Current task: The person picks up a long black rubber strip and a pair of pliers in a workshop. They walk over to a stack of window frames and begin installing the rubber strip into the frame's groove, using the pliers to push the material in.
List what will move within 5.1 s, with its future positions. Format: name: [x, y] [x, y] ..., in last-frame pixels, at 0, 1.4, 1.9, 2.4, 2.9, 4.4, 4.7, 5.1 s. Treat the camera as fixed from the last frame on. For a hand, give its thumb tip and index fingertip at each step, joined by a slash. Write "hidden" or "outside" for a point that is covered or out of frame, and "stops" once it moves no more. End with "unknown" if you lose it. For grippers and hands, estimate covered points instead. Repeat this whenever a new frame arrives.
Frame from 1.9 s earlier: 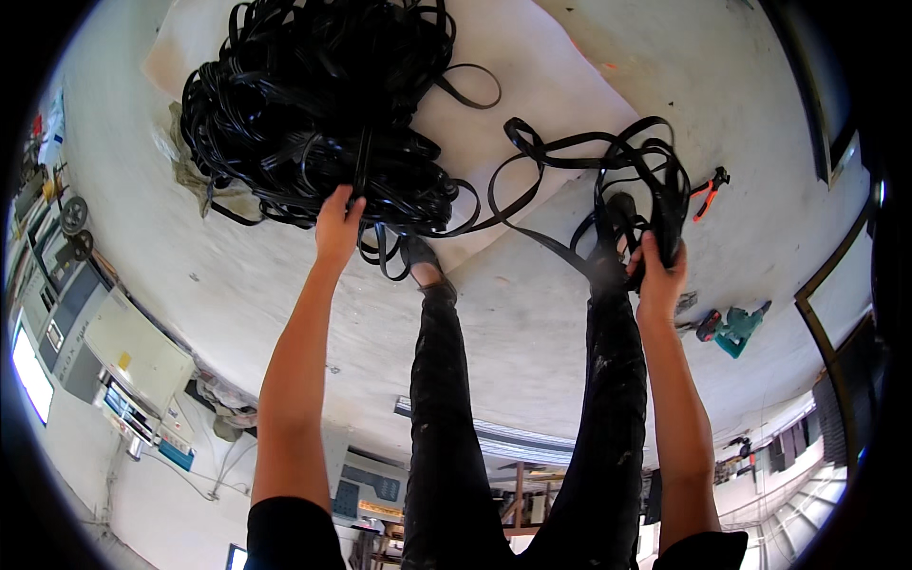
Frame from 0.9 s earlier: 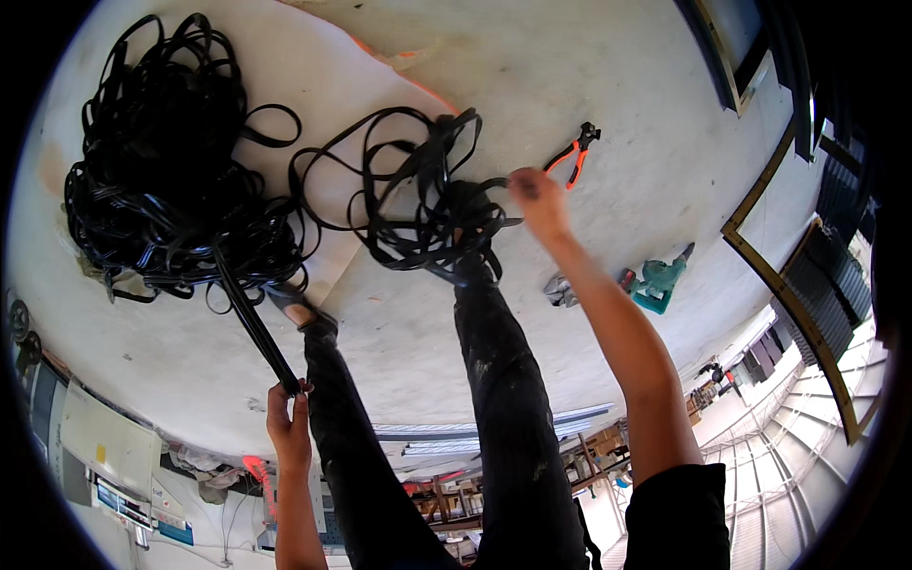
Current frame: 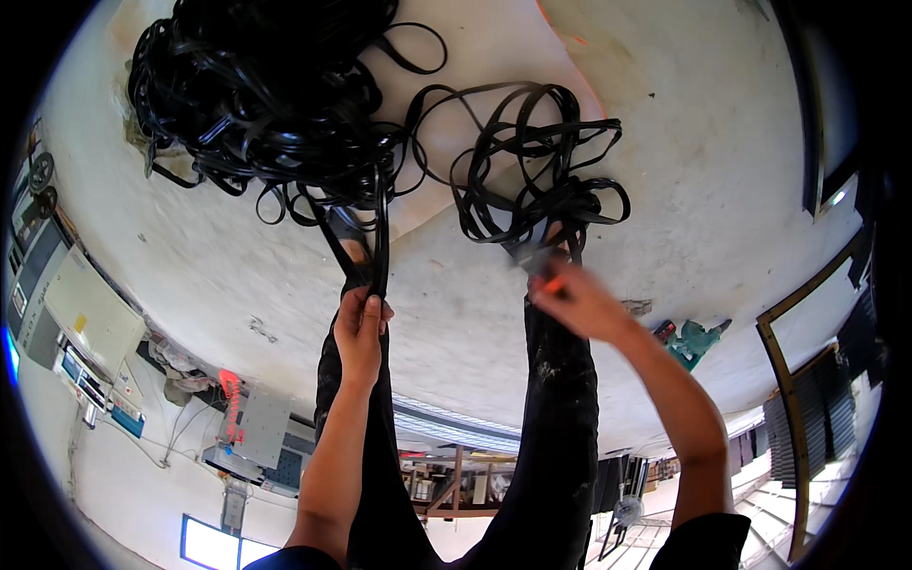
long black rubber strip bundle: [539, 164] [539, 164] [539, 164] [539, 164] [542, 175] outside outside outside
orange-handled pliers: [544, 276] [434, 263] [589, 105] [520, 19] [520, 19] hidden hidden hidden
large tangled pile of black rubber strips: [264, 93] [263, 153] [263, 153] [263, 153] [263, 153] [263, 153] [263, 153] hidden
left hand: [375, 298]/[380, 297] [358, 316]/[355, 318] [375, 320]/[350, 294] [399, 325]/[386, 304] [409, 326]/[406, 313] unknown
right hand: [544, 290]/[544, 276] [432, 273]/[431, 258] [577, 115]/[571, 105] [484, 202]/[512, 174] [475, 216]/[494, 215] outside outside [489, 560]/[485, 560]

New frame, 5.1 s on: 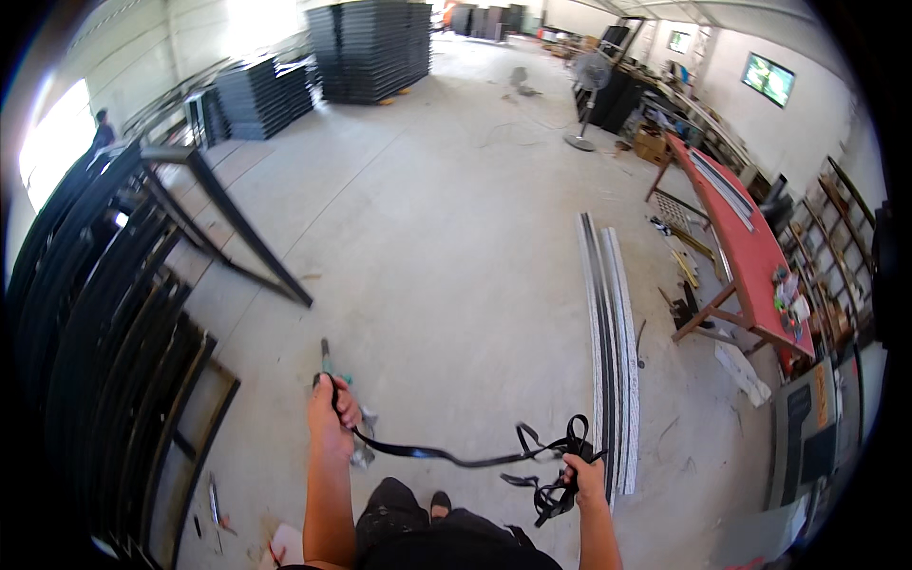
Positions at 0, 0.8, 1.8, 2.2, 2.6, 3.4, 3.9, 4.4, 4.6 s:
long black rubber strip bundle: [549, 467] [539, 279] [543, 134] [534, 129] [535, 105] [537, 87] [546, 82] stops
left hand: [318, 378]/[336, 389] [499, 212]/[504, 221] [476, 99]/[479, 103] [493, 96]/[494, 100] [490, 88]/[490, 91] [515, 68]/[515, 70] [516, 65]/[516, 67] [537, 63]/[538, 64] [538, 62]/[539, 63]
right hand: [566, 456]/[570, 461] [586, 383]/[586, 387] [574, 202]/[574, 208] [548, 181]/[549, 184] [542, 137]/[544, 139] [542, 121]/[544, 122] [552, 113]/[552, 113] stops

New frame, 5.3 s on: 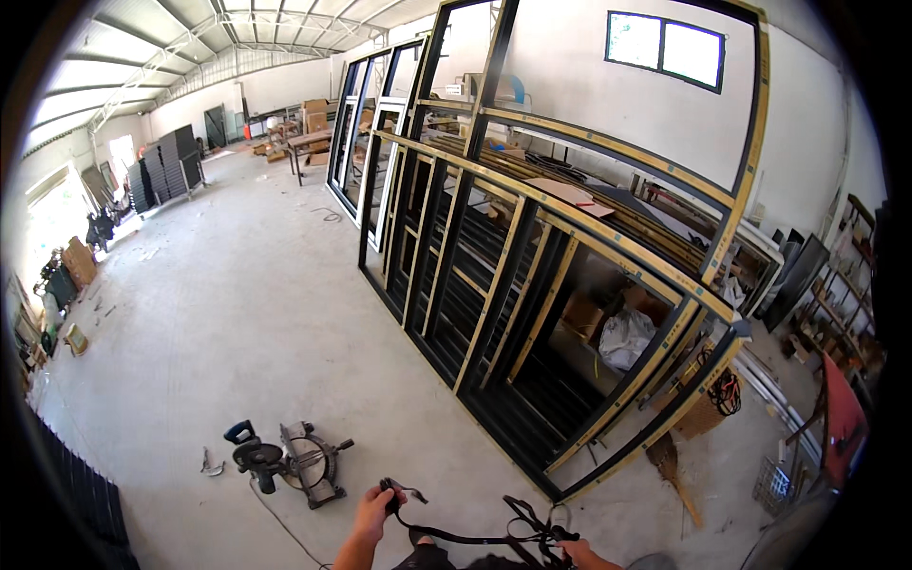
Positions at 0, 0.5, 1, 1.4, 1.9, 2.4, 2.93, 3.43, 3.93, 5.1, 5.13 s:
long black rubber strip bundle: [520, 533] [471, 441] [448, 360] [435, 346] [426, 345] [433, 373] [470, 404] [486, 395] [473, 384] [475, 340] [474, 340]
left hand: [390, 490]/[397, 489] [382, 376]/[387, 378] [381, 315]/[386, 319] [400, 281]/[404, 286] [397, 290]/[399, 296] [409, 312]/[410, 317] [452, 356]/[453, 365] [458, 349]/[458, 357] [454, 328]/[449, 334] [446, 302]/[436, 307] [450, 296]/[440, 301]
right hand: [554, 541]/[564, 547] [503, 462]/[511, 469] [479, 377]/[487, 382] [478, 392]/[491, 399] [441, 382]/[439, 392] [446, 412]/[458, 420] [480, 437]/[500, 443] [493, 428]/[514, 431] [493, 432]/[503, 439] [510, 373]/[504, 366] [512, 381]/[506, 374]

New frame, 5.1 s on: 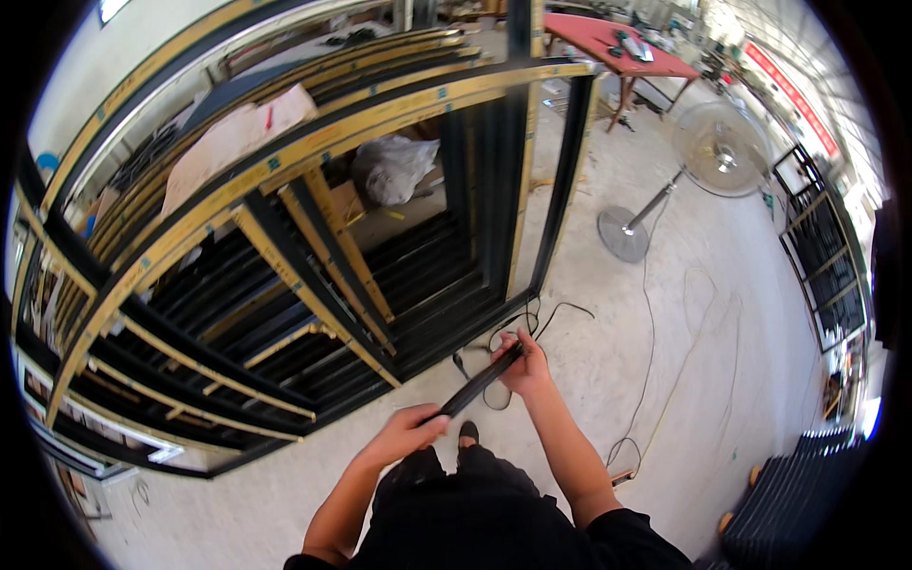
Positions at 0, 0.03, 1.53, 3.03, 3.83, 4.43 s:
long black rubber strip bundle: [487, 375] [485, 376] [468, 380] [439, 402] [493, 351] [436, 366]
left hand: [444, 420]/[442, 434] [430, 414]/[429, 429] [456, 348]/[463, 338] [397, 336]/[401, 342] [191, 318]/[200, 322] [369, 326]/[380, 323]
right hand: [520, 331]/[503, 337] [529, 329]/[512, 335] [458, 412]/[443, 424] [479, 385]/[483, 381] [645, 320]/[639, 323] [468, 359]/[469, 360]

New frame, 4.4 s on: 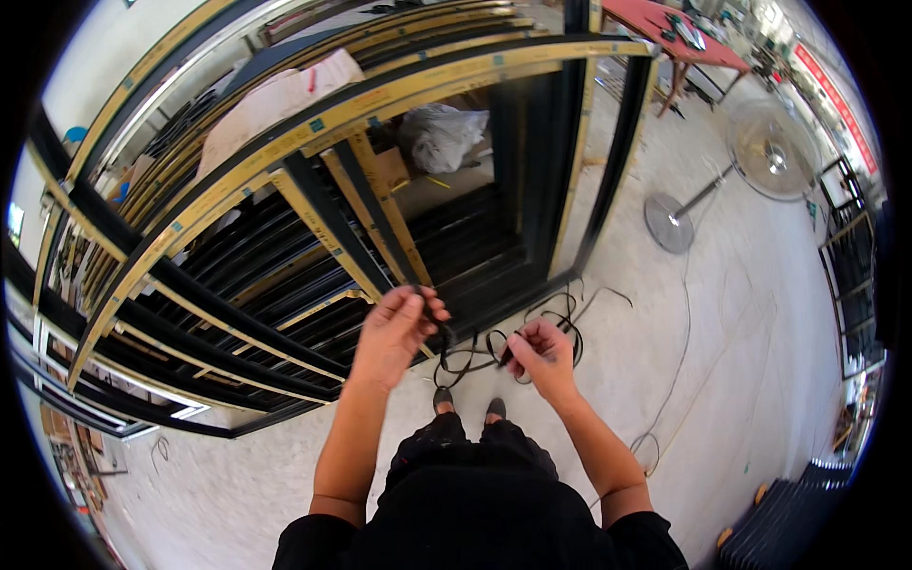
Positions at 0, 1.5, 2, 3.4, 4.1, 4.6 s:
long black rubber strip bundle: [482, 345] [462, 371] [349, 414] [183, 366] [198, 404] [260, 431]
left hand: [416, 297]/[427, 295] [444, 354]/[453, 349] [305, 397]/[316, 380] [208, 405]/[216, 411] [186, 380]/[190, 384] [154, 396]/[153, 401]
right hand: [515, 340]/[516, 341] [447, 375]/[458, 380] [329, 411]/[331, 404] [152, 302]/[160, 301] [285, 447]/[294, 442] [292, 416]/[299, 417]

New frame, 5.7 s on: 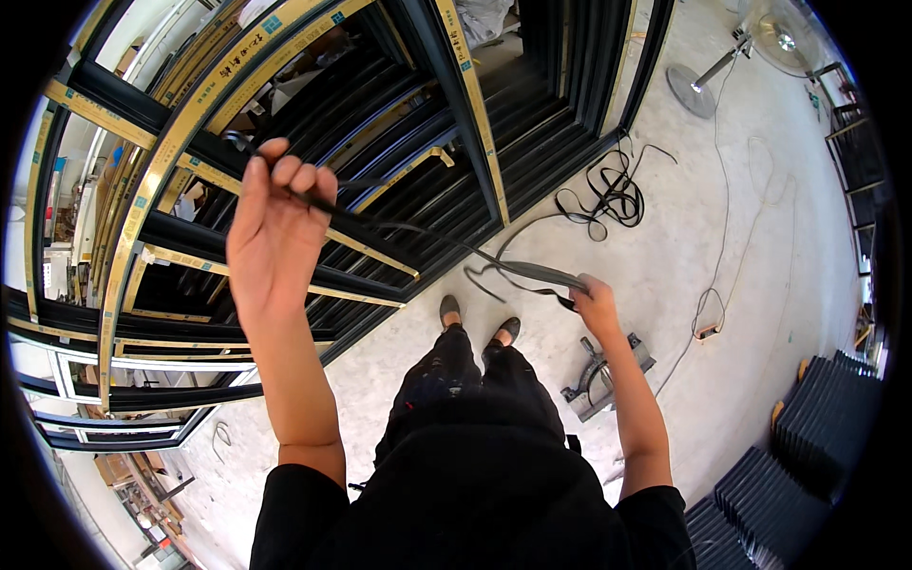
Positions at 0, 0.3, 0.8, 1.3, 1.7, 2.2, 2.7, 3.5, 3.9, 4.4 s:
long black rubber strip bundle: [499, 265] [558, 266] [584, 244] [600, 239] [634, 267] [632, 291] [682, 172] [761, 128] [723, 67] [695, 54]
left hand: [258, 162]/[286, 145] [420, 218]/[403, 198] [527, 250]/[530, 245] [453, 249]/[451, 242] [371, 206]/[374, 199] [461, 212]/[455, 206] [619, 118]/[617, 125] [767, 121]/[758, 122] [727, 57]/[724, 63] [702, 52]/[695, 59]
right hand: [569, 296]/[571, 292] [571, 289]/[582, 284] [611, 263]/[626, 254] [700, 268]/[713, 263] [749, 303]/[756, 302] [726, 303]/[720, 308] [691, 178]/[691, 180] [770, 131]/[771, 126] [756, 137]/[754, 135] [712, 43]/[709, 42]

